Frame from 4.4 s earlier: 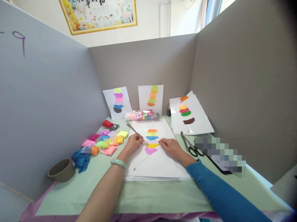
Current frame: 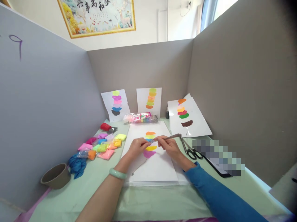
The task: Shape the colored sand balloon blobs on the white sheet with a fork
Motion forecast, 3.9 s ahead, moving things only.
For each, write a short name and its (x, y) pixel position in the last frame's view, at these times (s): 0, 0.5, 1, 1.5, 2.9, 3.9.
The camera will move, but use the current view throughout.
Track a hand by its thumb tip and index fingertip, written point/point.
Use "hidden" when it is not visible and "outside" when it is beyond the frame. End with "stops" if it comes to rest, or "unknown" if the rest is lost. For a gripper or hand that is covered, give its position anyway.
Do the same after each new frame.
left hand: (149, 144)/(150, 147) (136, 141)/(137, 141) (136, 143)/(136, 143) stops
right hand: (159, 139)/(156, 143) (163, 136)/(160, 142) (163, 139)/(164, 139) (162, 143)/(161, 143) stops

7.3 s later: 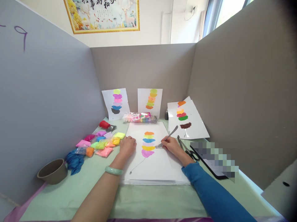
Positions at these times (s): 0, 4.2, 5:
gray-brown cup: (53, 171) (167, 192) (56, 172)
left hand: (135, 142)/(135, 142) (161, 221)/(161, 175) (68, 169)/(46, 173)

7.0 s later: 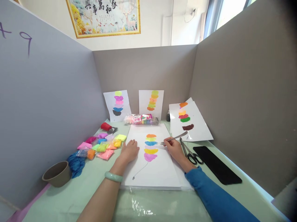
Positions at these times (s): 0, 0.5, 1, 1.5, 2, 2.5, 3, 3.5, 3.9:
metal fork: (172, 139) (169, 130) (168, 135) (168, 137) (170, 135) (170, 135) (171, 135) (164, 138) (149, 134)
white sheet with colored balloon blobs: (151, 155) (151, 155) (151, 155) (151, 155) (151, 155) (153, 159) stops
left hand: (138, 147)/(138, 143) (140, 150)/(136, 146) (138, 150)/(137, 144) (142, 152)/(138, 145) (142, 152)/(138, 146) (142, 152)/(137, 148) (139, 151)/(137, 149) (148, 145)/(148, 147) (151, 144)/(148, 150)
right hand: (165, 141)/(165, 142) (163, 133)/(164, 134) (161, 136)/(162, 138) (161, 138)/(161, 140) (162, 138)/(161, 138) (163, 138)/(163, 138) (165, 135)/(162, 140) (164, 135)/(161, 129) (158, 139)/(153, 130)

